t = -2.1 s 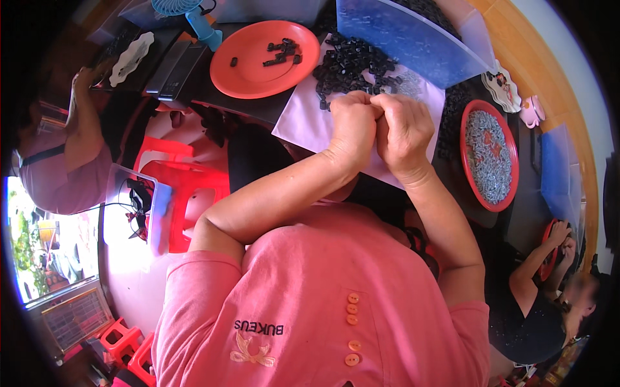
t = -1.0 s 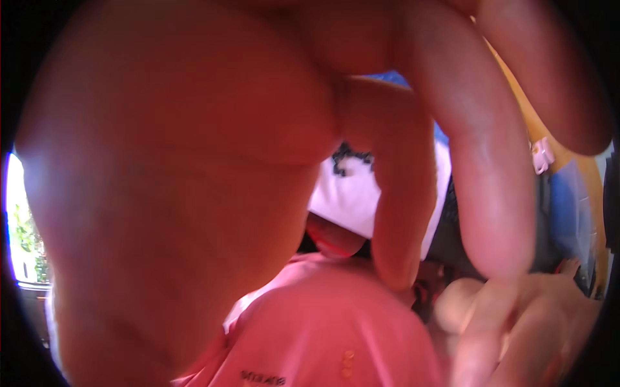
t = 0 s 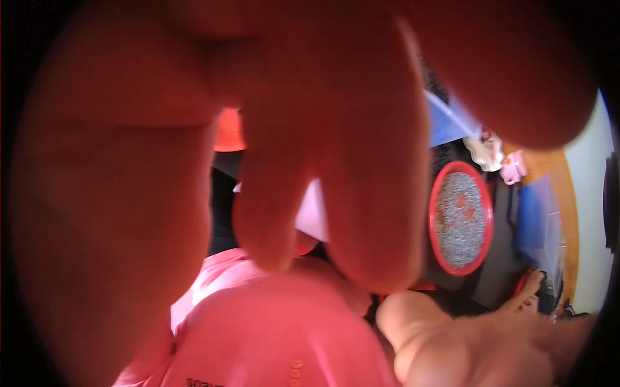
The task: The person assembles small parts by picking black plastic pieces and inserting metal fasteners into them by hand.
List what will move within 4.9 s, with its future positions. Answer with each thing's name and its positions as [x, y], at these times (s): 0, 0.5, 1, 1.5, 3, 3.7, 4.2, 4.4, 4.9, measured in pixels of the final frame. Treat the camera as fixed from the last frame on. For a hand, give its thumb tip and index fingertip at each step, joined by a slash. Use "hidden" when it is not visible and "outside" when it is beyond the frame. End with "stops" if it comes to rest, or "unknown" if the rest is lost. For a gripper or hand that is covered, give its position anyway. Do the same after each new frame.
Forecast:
left hand: [382, 71]/outside [319, 286]/[456, 88] [385, 195]/[393, 185] [403, 185]/[398, 184] [358, 183]/[355, 175] [337, 196]/[335, 197] [335, 203]/[333, 199] [332, 208]/[330, 203] [333, 210]/[331, 205]
right hand: outside [505, 340]/[497, 331] [439, 202]/[441, 194] [419, 194]/[419, 182] [370, 182]/[370, 180] [357, 192]/[352, 184] [351, 152]/[338, 141] [362, 156]/[351, 151] [340, 144]/[335, 141]

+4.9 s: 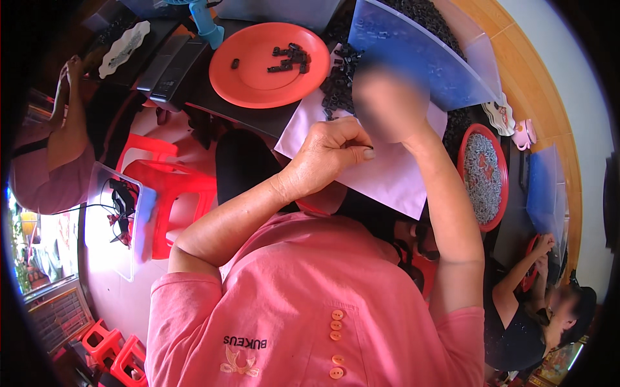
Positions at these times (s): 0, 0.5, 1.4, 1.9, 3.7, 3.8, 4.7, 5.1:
left hand: [370, 156]/[367, 152] [362, 86]/[370, 91] [388, 102]/[394, 111] [372, 103]/[380, 111] [378, 130]/[376, 135] [378, 131]/[376, 135] [378, 138]/[375, 141] [379, 137]/[377, 141]
right hand: [368, 94]/[362, 91] [368, 141]/[370, 137] [408, 188]/[403, 178] [361, 154]/[363, 149] [387, 126]/[388, 113] [387, 126]/[387, 114] [389, 132]/[387, 124] [389, 130]/[387, 119]

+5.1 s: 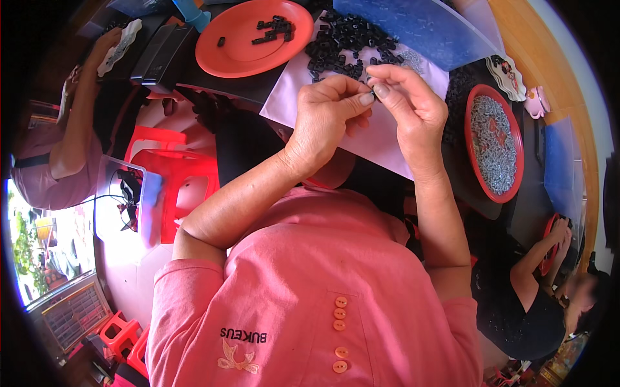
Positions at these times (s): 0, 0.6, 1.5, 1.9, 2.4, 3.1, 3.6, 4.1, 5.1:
left hand: [371, 95]/[369, 99] [369, 96]/[367, 98] [371, 103]/[370, 103] [374, 108]/[373, 107] [372, 107]/[372, 104] [372, 105]/[371, 105] [373, 101]/[372, 105] stops
right hand: [380, 86]/[376, 73] [382, 89]/[377, 79] [394, 98]/[377, 86] [397, 99]/[376, 84] [392, 99]/[380, 81] [391, 98]/[378, 82] [387, 97]/[372, 88] [377, 102]/[368, 97] [376, 108]/[367, 89]

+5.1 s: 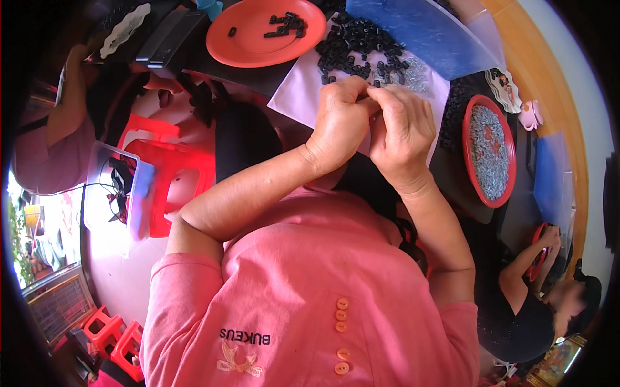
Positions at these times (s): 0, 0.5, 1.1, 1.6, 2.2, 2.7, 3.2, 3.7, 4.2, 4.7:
left hand: [379, 101]/[375, 105] [368, 116]/[378, 111] [383, 105]/[386, 107] [384, 103]/[386, 106] [384, 105]/[388, 109] [383, 105]/[388, 111] [383, 110]/[386, 113] [379, 103]/[379, 104] stops
right hand: [382, 108]/[376, 89] [373, 119]/[377, 103] [399, 107]/[397, 92] [391, 109]/[386, 94] [398, 109]/[393, 91] [397, 111]/[392, 92] [405, 108]/[400, 92] [401, 102]/[400, 85] [398, 100]/[394, 85] [403, 98]/[395, 83]

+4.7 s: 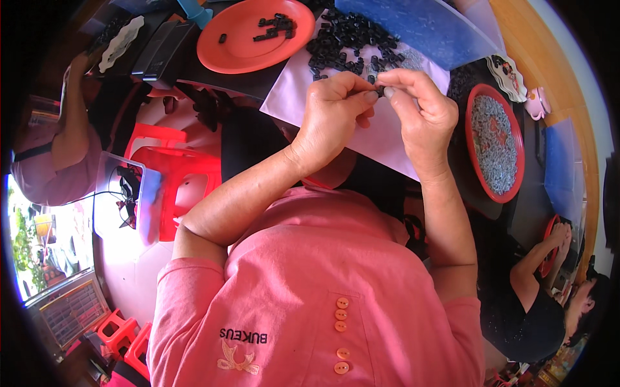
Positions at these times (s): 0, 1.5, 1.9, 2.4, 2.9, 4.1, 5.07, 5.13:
right hand: [398, 92]/[388, 77] [393, 91]/[375, 80] [396, 91]/[373, 79] [395, 89]/[371, 77] [393, 90]/[381, 85] stops

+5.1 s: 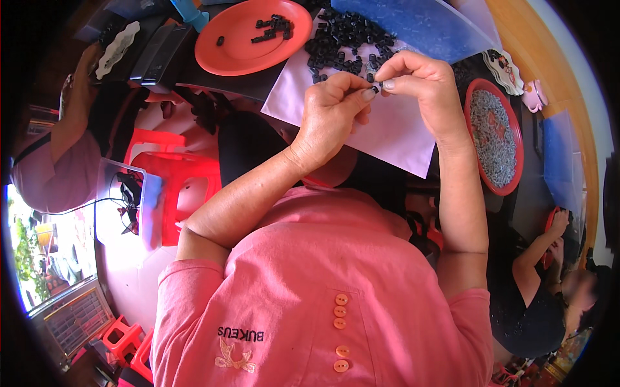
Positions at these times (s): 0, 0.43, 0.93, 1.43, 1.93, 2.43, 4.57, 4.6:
left hand: [371, 94]/[372, 95] [370, 92]/[371, 94] [371, 94]/[371, 94] [371, 93]/[372, 94] [371, 93]/[372, 94] [373, 96]/[373, 96] [323, 29]/[324, 26] [344, 36]/[344, 32]
right hand: [389, 85]/[380, 80] [383, 85]/[374, 79] [387, 85]/[377, 82] [389, 82]/[376, 78] [388, 82]/[375, 76] [389, 85]/[373, 78] [437, 86]/[441, 73] [438, 87]/[443, 75]

